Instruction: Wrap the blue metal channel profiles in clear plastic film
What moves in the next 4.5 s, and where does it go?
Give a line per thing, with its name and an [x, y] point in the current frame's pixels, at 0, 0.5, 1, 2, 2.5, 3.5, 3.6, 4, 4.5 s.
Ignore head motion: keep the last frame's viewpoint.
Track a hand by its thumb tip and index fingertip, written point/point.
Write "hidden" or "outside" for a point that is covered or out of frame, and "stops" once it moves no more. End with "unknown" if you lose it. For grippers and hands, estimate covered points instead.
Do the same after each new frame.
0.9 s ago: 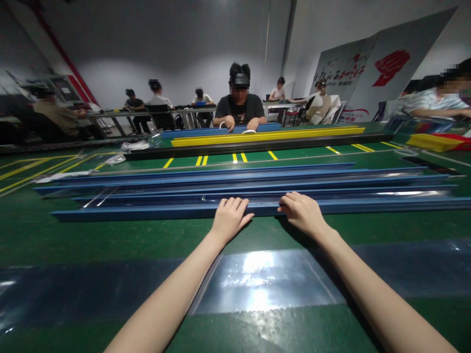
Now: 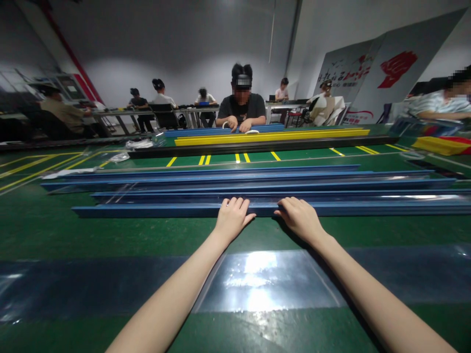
right hand: [277, 211]/[281, 209] [290, 208]/[293, 208] [291, 207]/[292, 206] [279, 209]/[278, 205] stops

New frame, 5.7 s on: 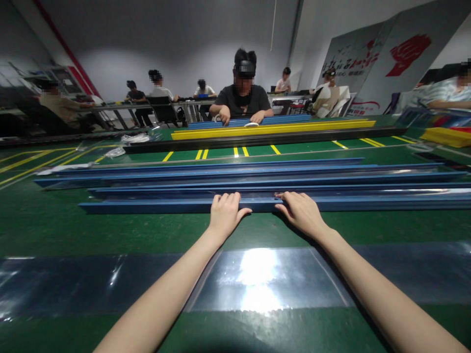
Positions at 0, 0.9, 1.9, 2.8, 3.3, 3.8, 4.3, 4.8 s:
long blue metal channel profile: [276, 205] [278, 204] [293, 203] [293, 202] [301, 202] [305, 202] stops
right hand: [277, 205]/[279, 200] [266, 205]/[267, 204] [297, 204]/[297, 203] [271, 203]/[274, 204] [284, 201]/[285, 204] [281, 204]/[282, 200] [266, 204]/[266, 200] [266, 205]/[267, 200]

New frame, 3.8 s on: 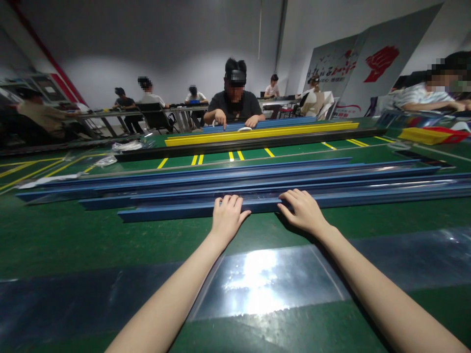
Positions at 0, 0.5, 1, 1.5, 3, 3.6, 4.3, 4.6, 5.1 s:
right hand: [279, 205]/[279, 201] [265, 206]/[264, 202] [265, 206]/[265, 202] [265, 206]/[267, 203] [265, 207]/[267, 203] stops

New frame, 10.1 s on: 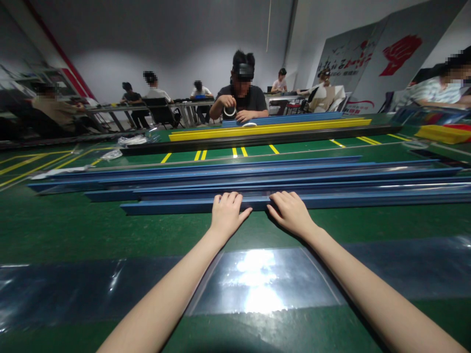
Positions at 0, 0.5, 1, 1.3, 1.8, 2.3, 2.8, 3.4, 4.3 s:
right hand: [269, 206]/[271, 204] [269, 206]/[271, 204] [269, 205]/[271, 204] [269, 206]/[271, 205] [269, 205]/[271, 204] [269, 206]/[271, 204] [269, 205]/[271, 204] [270, 204]/[271, 205] [291, 202]/[288, 206]

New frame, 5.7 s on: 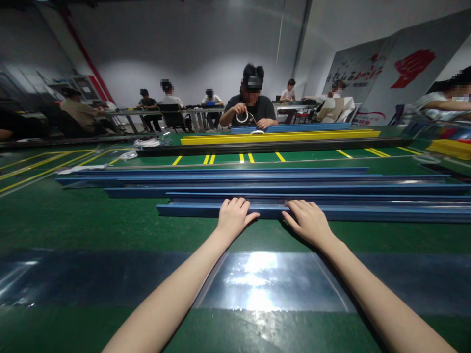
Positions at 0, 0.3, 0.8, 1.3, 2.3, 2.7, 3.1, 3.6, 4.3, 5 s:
long blue metal channel profile: [327, 213] [327, 213] [331, 213] [331, 213] [316, 211] [308, 211] [306, 210] [311, 214] [308, 214] [305, 213]
left hand: [259, 214]/[248, 209] [250, 203]/[242, 208] [242, 198]/[236, 204] [242, 199]/[235, 205] [232, 211]/[223, 205] [233, 211]/[224, 207] [233, 211]/[224, 207] [237, 216]/[230, 208] [229, 208]/[225, 211] [219, 202]/[218, 209]
right hand: [284, 213]/[286, 209] [284, 213]/[287, 209] [284, 211]/[287, 209] [284, 211]/[285, 209] [285, 212]/[287, 209] [257, 212]/[258, 209] [251, 210]/[252, 212] [267, 211]/[268, 215] [243, 214]/[246, 211] [243, 215]/[247, 211]

